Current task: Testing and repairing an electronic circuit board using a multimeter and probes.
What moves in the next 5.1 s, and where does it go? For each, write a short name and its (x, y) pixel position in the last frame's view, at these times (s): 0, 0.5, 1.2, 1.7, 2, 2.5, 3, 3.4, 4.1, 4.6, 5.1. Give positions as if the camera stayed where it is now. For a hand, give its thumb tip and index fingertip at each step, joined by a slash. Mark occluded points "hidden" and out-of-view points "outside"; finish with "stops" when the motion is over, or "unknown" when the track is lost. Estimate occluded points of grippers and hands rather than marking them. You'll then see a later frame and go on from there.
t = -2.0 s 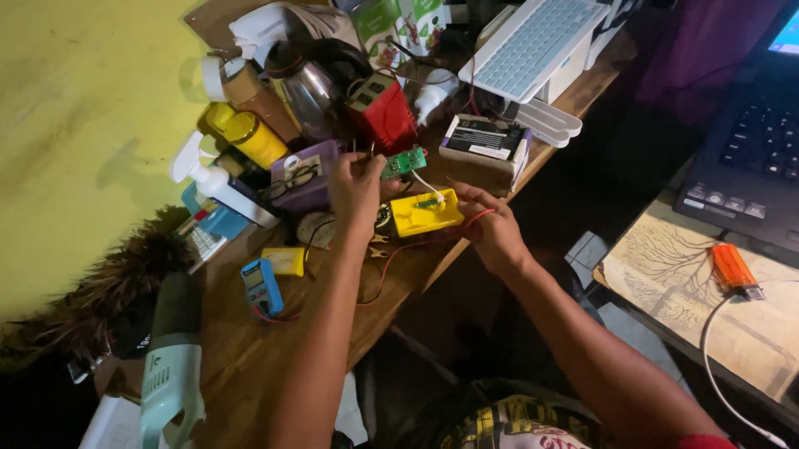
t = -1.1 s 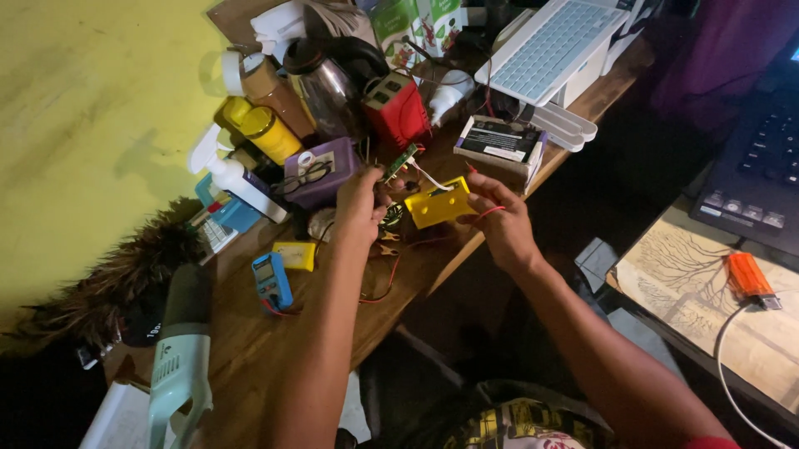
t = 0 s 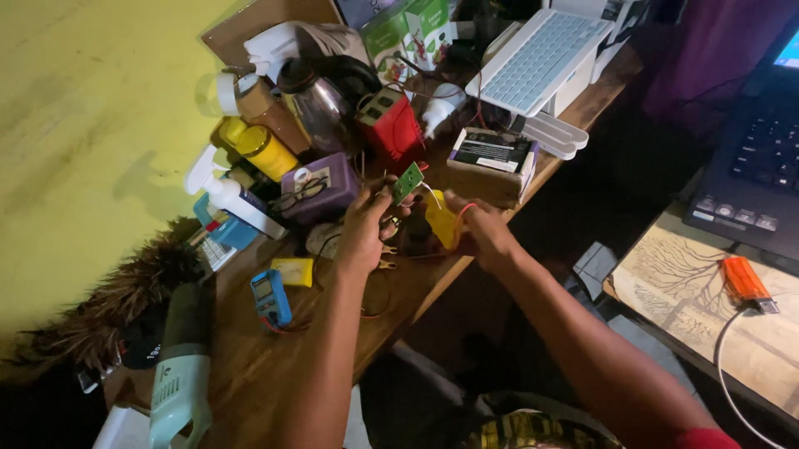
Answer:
green circuit board: (407, 183) (401, 196) (419, 199) (412, 193) (411, 193) (408, 199) (397, 210) (395, 213) (377, 199) (386, 193) (387, 191)
yellow plastic casing tray: (442, 220) (450, 194) (450, 200) (452, 196) (458, 192) (455, 185) (437, 199) (438, 205) (426, 217) (416, 203) (417, 200)
multimeter probes with red and black leads: (468, 210) (475, 209) (479, 213) (481, 208) (485, 203) (478, 197) (462, 216) (465, 230) (436, 201) (411, 177) (409, 173)
left hand: (386, 187)/(393, 183) (392, 210)/(403, 196) (431, 212)/(418, 198) (413, 200)/(396, 196) (408, 202)/(396, 195) (406, 208)/(387, 200) (396, 220)/(375, 208) (395, 226)/(372, 212) (377, 207)/(358, 200) (386, 202)/(371, 196) (392, 204)/(379, 190)
right hand: (452, 192)/(442, 201) (466, 196)/(454, 176) (467, 201)/(446, 176) (470, 198)/(451, 175) (473, 193)/(458, 173) (474, 200)/(461, 170) (454, 208)/(450, 197) (459, 214)/(460, 215) (450, 208)/(462, 214) (402, 201)/(401, 183) (403, 198)/(404, 184)

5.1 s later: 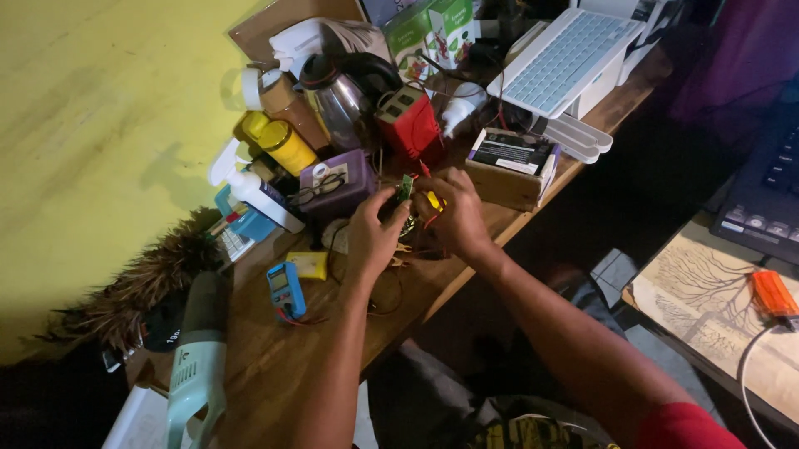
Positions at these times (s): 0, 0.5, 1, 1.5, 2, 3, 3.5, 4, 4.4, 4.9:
yellow plastic casing tray: (433, 201) (433, 203) (436, 205) (443, 228) (437, 210) (437, 216) (440, 217) (441, 232) stops
right hand: (419, 199)/(421, 184) (422, 198)/(421, 181) (421, 199)/(419, 187) (425, 203)/(423, 193) (421, 203)/(422, 192) (423, 199)/(423, 190) (420, 201)/(421, 194) stops

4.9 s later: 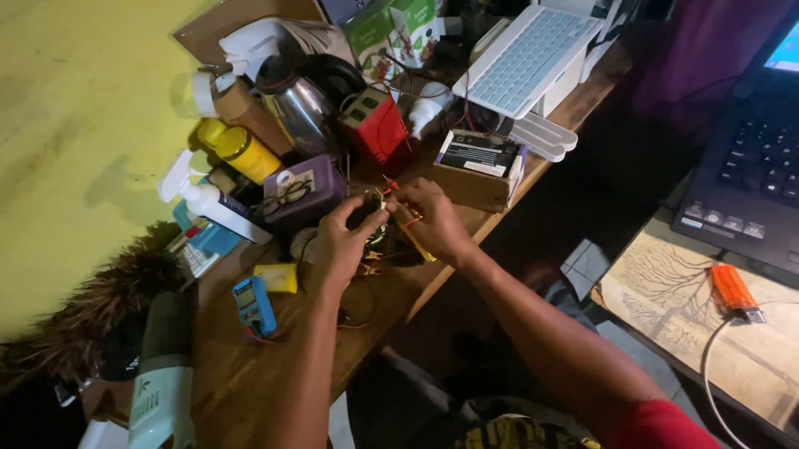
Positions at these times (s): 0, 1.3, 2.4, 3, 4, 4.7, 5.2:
green circuit board: (380, 203) (340, 212) (348, 225) (342, 224) stops
yellow plastic casing tray: (416, 236) (396, 212) (398, 203) (391, 206) stops
multimeter probes with red and black leads: (393, 186) (429, 206) (435, 192) (426, 195) (419, 197) stops
left hand: (387, 212)/(373, 200) (342, 213)/(336, 202) (333, 230)/(344, 222) (328, 228)/(335, 208) (326, 226)/(329, 197) (329, 228)/(331, 200) (330, 223)/(343, 211)
right hand: (391, 207)/(393, 202) (395, 249)/(422, 212) (401, 236)/(425, 195) (392, 242)/(417, 198) (388, 245)/(410, 204) stops

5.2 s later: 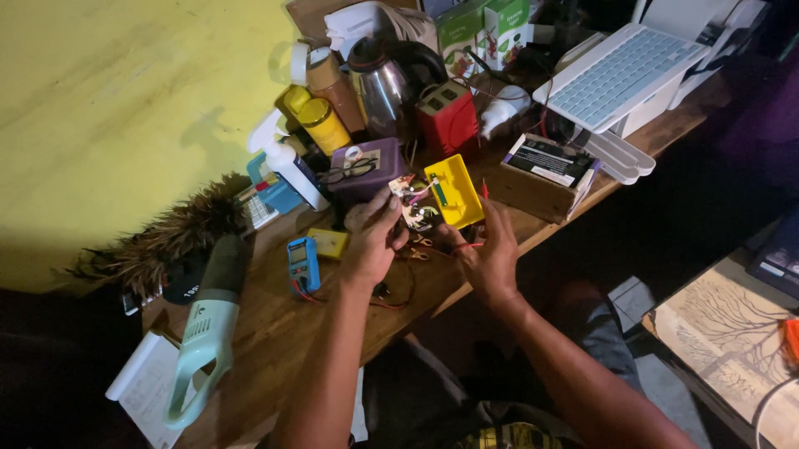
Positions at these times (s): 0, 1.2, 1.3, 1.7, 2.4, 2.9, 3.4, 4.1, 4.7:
green circuit board: (407, 198) (413, 200) (413, 200) (412, 202) (408, 200) (398, 193) (395, 186) (394, 172) (401, 167)
yellow plastic casing tray: (454, 192) (453, 190) (453, 191) (451, 191) (454, 193) (454, 183) (444, 188) (424, 194) (432, 177)
multimeter probes with red and black leads: (486, 193) (484, 192) (483, 192) (481, 192) (482, 193) (490, 178) (483, 182) (440, 192) (443, 205)
left hand: (395, 198)/(408, 190) (398, 204)/(408, 188) (400, 201)/(413, 183) (399, 201)/(409, 182) (395, 200)/(406, 183) (392, 194)/(395, 177) (384, 181)/(389, 173) (395, 166)/(382, 145) (401, 162)/(388, 136)
right hand: (443, 227)/(476, 194) (442, 227)/(473, 195) (442, 227)/(473, 196) (440, 226)/(473, 196) (445, 224)/(475, 194) (462, 218)/(483, 179) (446, 221)/(477, 180) (441, 209)/(441, 199) (449, 205)/(434, 218)

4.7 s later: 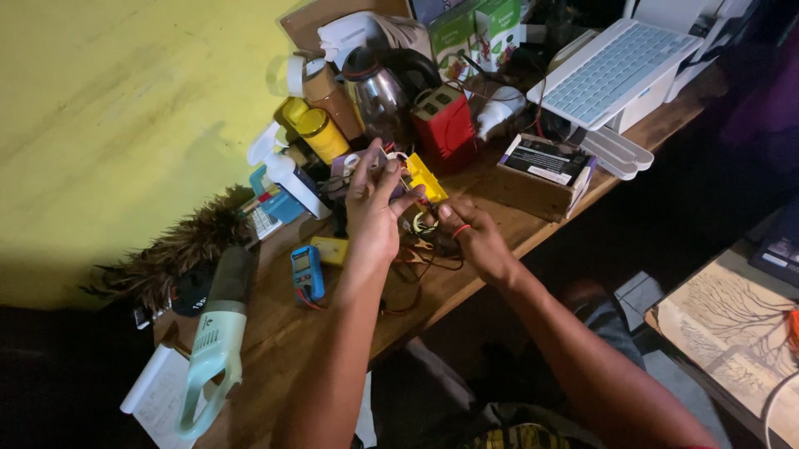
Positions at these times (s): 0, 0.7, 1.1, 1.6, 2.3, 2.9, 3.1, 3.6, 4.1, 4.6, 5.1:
green circuit board: (393, 172) (401, 171) (405, 172) (408, 173) (414, 175) (431, 185) (443, 190) (454, 204) stops
yellow plastic casing tray: (424, 181) (431, 182) (436, 181) (434, 186) (435, 216) (466, 190) (469, 180) (458, 184) stops
multimeter probes with red and black leads: (437, 208) (446, 210) (447, 210) (450, 207) (452, 183) (505, 215) (526, 216) (500, 254) (496, 255) (523, 225) (529, 229)
left hand: (393, 167)/(380, 142) (422, 188)/(387, 149) (425, 198)/(392, 141) (428, 200)/(396, 150) (437, 197)/(395, 152) (443, 210)/(415, 163) (450, 216)/(430, 170) (458, 224)/(438, 180) (456, 229)/(441, 182) (449, 237)/(430, 194) (404, 258)/(387, 231)
right hand: (442, 208)/(429, 222) (450, 205)/(440, 220) (451, 203)/(441, 223) (459, 202)/(448, 221) (450, 205)/(454, 201) (490, 207)/(491, 184) (510, 207)/(511, 191) (486, 242)/(486, 231) (482, 244)/(482, 230) (505, 214)/(495, 217) (521, 213)/(511, 200)

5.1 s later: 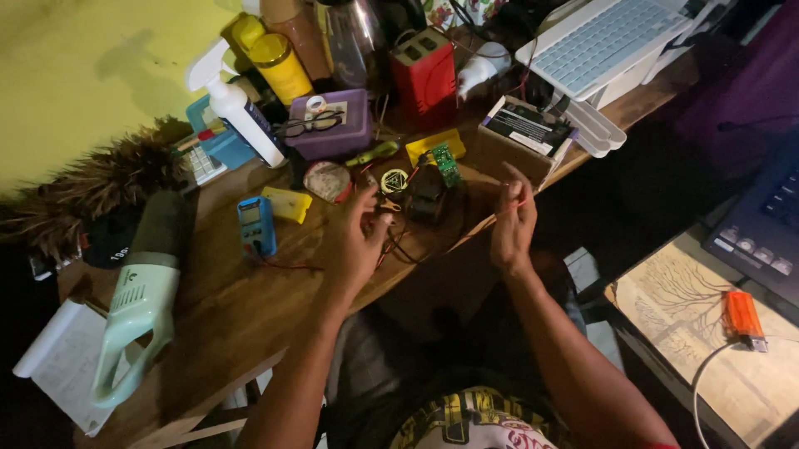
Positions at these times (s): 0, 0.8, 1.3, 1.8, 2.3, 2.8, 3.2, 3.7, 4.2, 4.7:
multimeter probes with red and black leads: (519, 200) (502, 197) (511, 200) (509, 198) (507, 197) (501, 200) stops
left hand: (390, 217)/(374, 186) (308, 243)/(305, 232) (311, 238)/(303, 228) (327, 232)/(317, 223) (282, 229)/(272, 221) (257, 241)/(248, 235) (326, 215)/(319, 210) (336, 225)/(332, 217) (355, 240)/(360, 227) (347, 244)/(356, 236)
right hand: (515, 182)/(504, 168) (492, 181)/(484, 179) (495, 188)/(492, 189) (493, 190)/(490, 191) (489, 189)/(490, 191) (487, 189)/(488, 191) stops

